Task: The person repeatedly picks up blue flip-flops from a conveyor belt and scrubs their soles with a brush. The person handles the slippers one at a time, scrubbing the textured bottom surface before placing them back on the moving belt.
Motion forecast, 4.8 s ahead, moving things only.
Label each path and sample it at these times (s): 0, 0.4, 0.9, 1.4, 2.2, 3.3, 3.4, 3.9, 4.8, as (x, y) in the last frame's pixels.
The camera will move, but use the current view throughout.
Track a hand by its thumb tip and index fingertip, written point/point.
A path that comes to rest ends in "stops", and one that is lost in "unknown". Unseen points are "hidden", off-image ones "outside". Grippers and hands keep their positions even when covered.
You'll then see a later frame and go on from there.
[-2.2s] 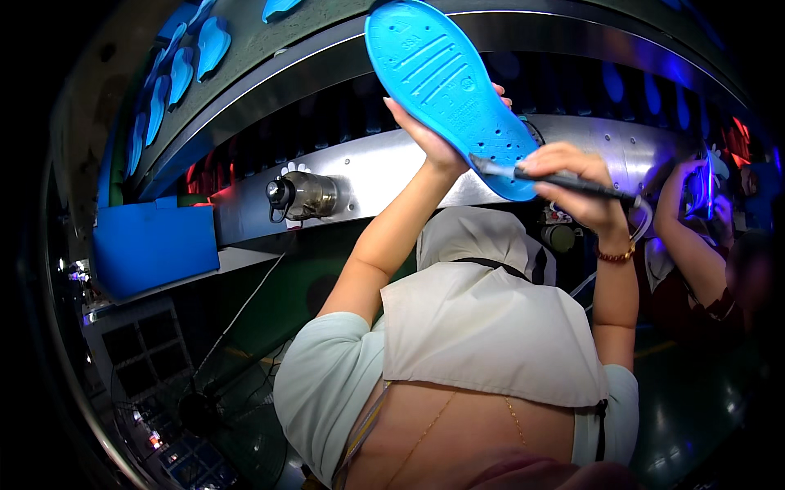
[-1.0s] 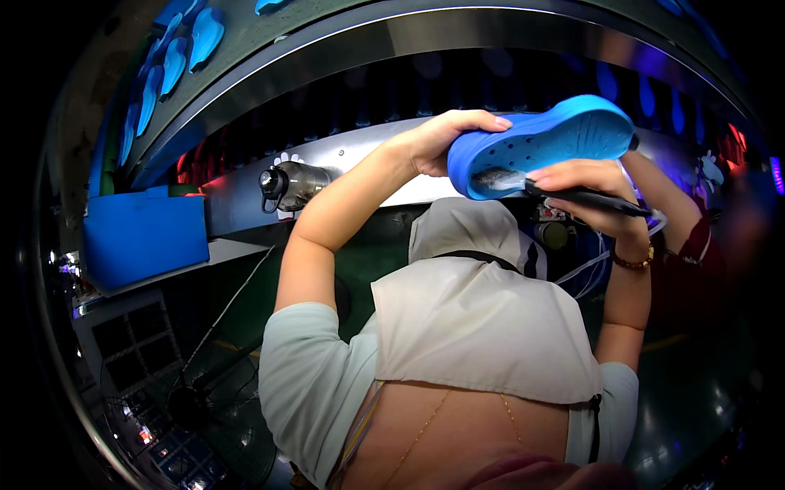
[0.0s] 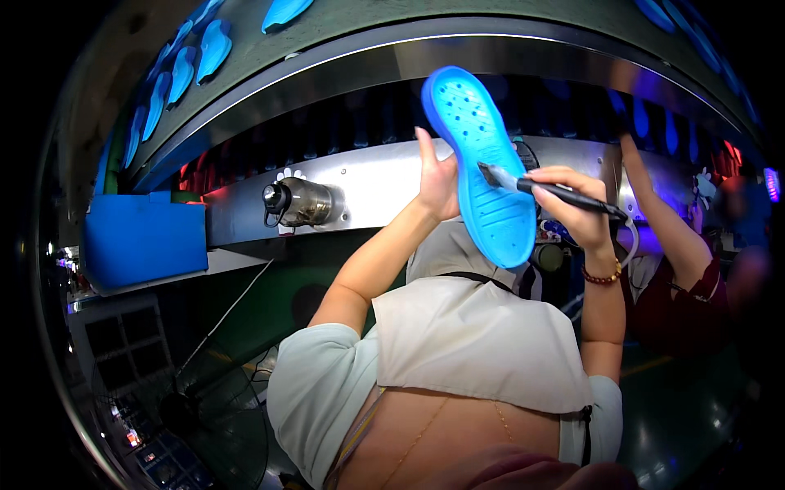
black-handled brush with hose: (549, 191) (536, 196) (539, 226) (567, 168) (562, 180) (581, 185) (581, 167) (564, 197) (598, 232)
blue slipper sole: (481, 165) (462, 156) (446, 122) (490, 98) (550, 107) (529, 150) (533, 148) (535, 116) outside
left hand: (416, 125)/(495, 125) (412, 119)/(482, 113) (384, 88)/(455, 69) (430, 69)/(493, 60) (495, 83)/(529, 95) (506, 124)/(525, 140) (509, 124)/(531, 141) (517, 95)/(533, 108) outside
right hand: (540, 195)/(537, 177) (525, 203)/(521, 189) (537, 229)/(528, 211) (575, 172)/(562, 158) (552, 202)/(543, 186) (573, 188)/(562, 176) (576, 165)/(568, 159) (558, 186)/(553, 178) (604, 228)/(593, 223)

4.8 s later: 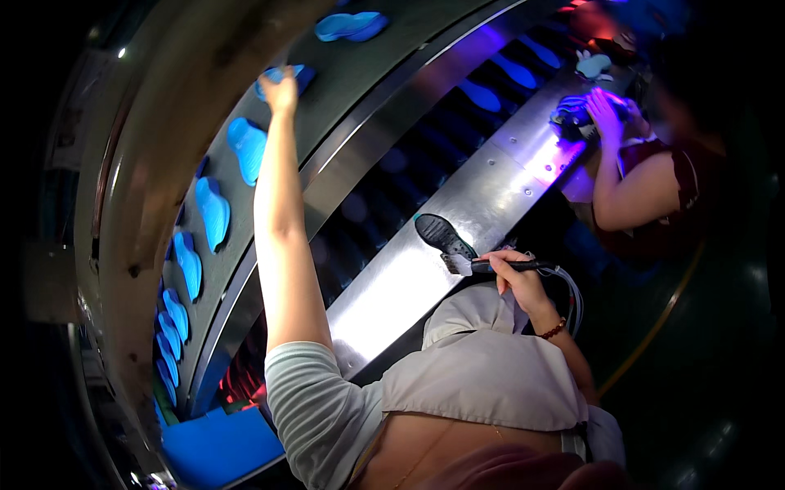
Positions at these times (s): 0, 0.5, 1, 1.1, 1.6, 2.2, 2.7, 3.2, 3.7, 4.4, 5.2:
black-handled brush with hose: (493, 266) (501, 252) (504, 235) (506, 229) (433, 206) (459, 248) (451, 231) (459, 226) (439, 259) (438, 276) (537, 232)
blue slipper sole: (285, 81) (310, 103) (333, 189) (352, 238) (404, 276) (424, 253) (436, 243) (415, 238) (336, 252) (338, 241) (454, 145)
left hand: (290, 66)/(262, 72) (310, 119)/(302, 126) (329, 256)/(340, 226) (329, 279)/(373, 244) (366, 268)/(427, 246) (376, 235)/(428, 223) (378, 227)/(436, 209) (357, 232)/(417, 199) (305, 260)/(356, 207) (304, 251)/(354, 204) (415, 193)/(438, 174)
right hand: (493, 259)/(483, 262) (501, 242)/(491, 242) (505, 229)/(493, 222) (502, 230)/(492, 218) (427, 208)/(420, 201) (444, 255)/(440, 247) (440, 241)/(433, 235) (450, 241)/(442, 234) (432, 276)/(421, 267) (435, 283)/(425, 273) (524, 241)/(511, 232)

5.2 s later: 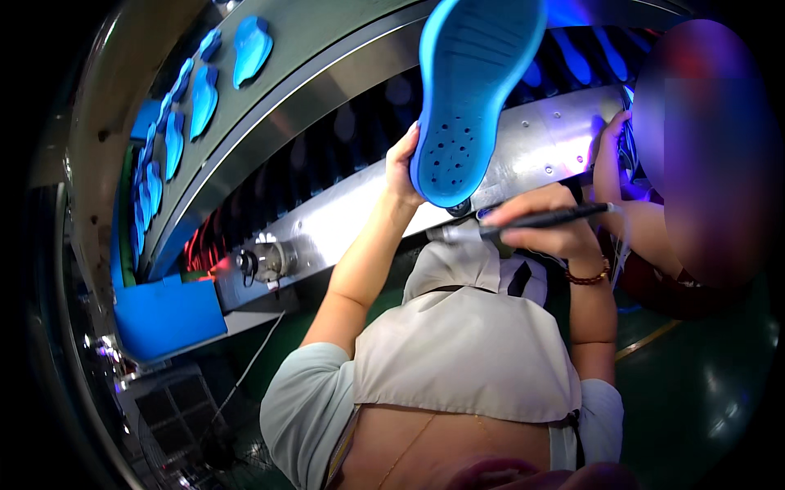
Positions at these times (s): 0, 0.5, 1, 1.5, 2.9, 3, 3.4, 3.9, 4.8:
black-handled brush with hose: (521, 223) (503, 249) (493, 240) (463, 199) (491, 173) (477, 179) (471, 200) (465, 242) (503, 199)
blue slipper sole: (471, 92) (498, 186) (458, 185) (451, 182) (441, 91) (443, 97) (438, 95) (462, 97) (465, 176)
left hand: (413, 126)/(447, 116) (437, 158)/(463, 177) (372, 158)/(399, 172) (370, 150)/(437, 146) (360, 114)/(410, 88) (372, 123)/(416, 97) (363, 116)/(403, 93) (370, 103)/(410, 99) (401, 148)/(425, 165)
right hand: (503, 224)/(493, 208) (495, 260)/(482, 246) (484, 254)/(474, 237) (447, 201)/(443, 190) (490, 177)/(480, 162) (477, 184)/(469, 168) (459, 200)/(453, 181) (449, 241)/(439, 224) (498, 216)/(485, 202)

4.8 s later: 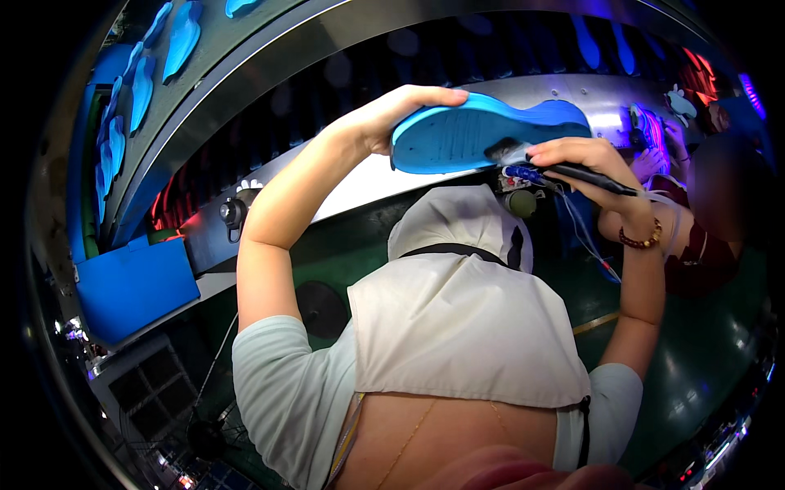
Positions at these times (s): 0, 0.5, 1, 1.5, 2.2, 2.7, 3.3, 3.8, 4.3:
black-handled brush with hose: (561, 168) (576, 118) (560, 157) (539, 174) (579, 151) (532, 96) (511, 179) (506, 152) (528, 156)
blue slipper sole: (488, 135) (481, 135) outside outside outside outside outside hidden hidden
blue slipper sole: hidden hidden outside outside (491, 4) (494, 147) (442, 140) (460, 133) (419, 86)
left hand: (465, 95)/(471, 118) (450, 108)/(482, 122) outside outside (418, 70)/(435, 45) (426, 113)/(514, 120) (380, 118)/(457, 111) (388, 101)/(470, 93) (339, 102)/(435, 56)
right hand: (553, 183)/(543, 168) (568, 118)/(562, 108) (566, 154)/(556, 145) (542, 174)/(536, 163) (579, 154)/(576, 140) (534, 98)/(526, 86) (493, 181)/(488, 168) (500, 159)/(491, 143) (512, 175)/(504, 157)

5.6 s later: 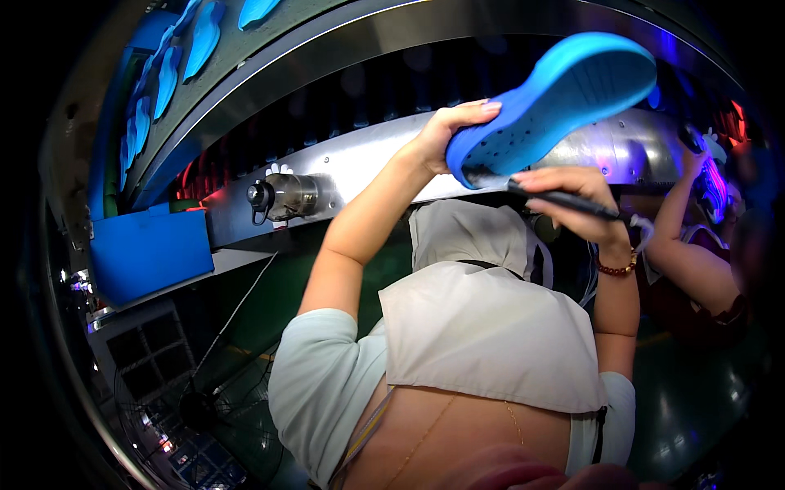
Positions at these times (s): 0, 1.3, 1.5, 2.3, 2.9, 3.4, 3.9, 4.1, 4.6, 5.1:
black-handled brush with hose: (543, 194) (565, 153) (538, 215) (575, 174) (545, 170) (559, 162) (563, 175) (579, 177) (599, 168) (593, 145)
blue slipper sole: (549, 108) (490, 146) (476, 131) (441, 90) (498, 69) (502, 58) (554, 110) (546, 135) (520, 130) (532, 130)
left hand: (485, 105)/(518, 113) (434, 89)/(514, 98) (415, 87)/(494, 88) (343, 65)/(438, 24) (447, 77)/(494, 59) (437, 60)/(476, 45) (506, 75)/(527, 94) (519, 95)/(531, 118) (491, 95)/(509, 118) (502, 101)/(524, 119)
right hand: (537, 208)/(530, 189) (549, 154)/(545, 137) (517, 202)/(518, 191) (565, 184)/(562, 160) (545, 178)/(540, 160) (549, 163)/(542, 146) (553, 185)/(543, 168) (566, 188)/(554, 175) (584, 177)/(572, 157) (580, 129)/(582, 124)

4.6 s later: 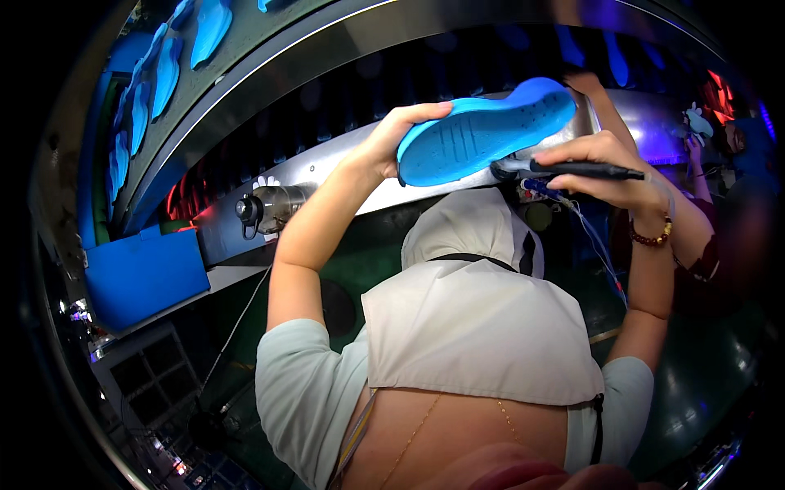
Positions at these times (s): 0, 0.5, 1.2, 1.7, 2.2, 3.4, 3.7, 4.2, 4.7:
black-handled brush with hose: (568, 169) (566, 140) (564, 193) (577, 203) (587, 202) (582, 199) (575, 183) (588, 162) (577, 126)
blue slipper sole: (486, 135) (501, 131) outside stops
blue slipper sole: hidden hidden outside outside outside outside outside (466, 43) (527, 148)
left hand: (451, 106)/(474, 124) (466, 106)/(493, 120) outside outside outside outside outside (405, 99)/(453, 70) (466, 116)/(543, 131)
right hand: (553, 179)/(540, 160) (551, 125)/(553, 119) (560, 188)/(555, 182) (571, 198)/(565, 189) (581, 199)/(576, 190) (575, 195)/(571, 187) (570, 182)/(567, 172) (591, 164)/(587, 154) (576, 125)/(570, 114)

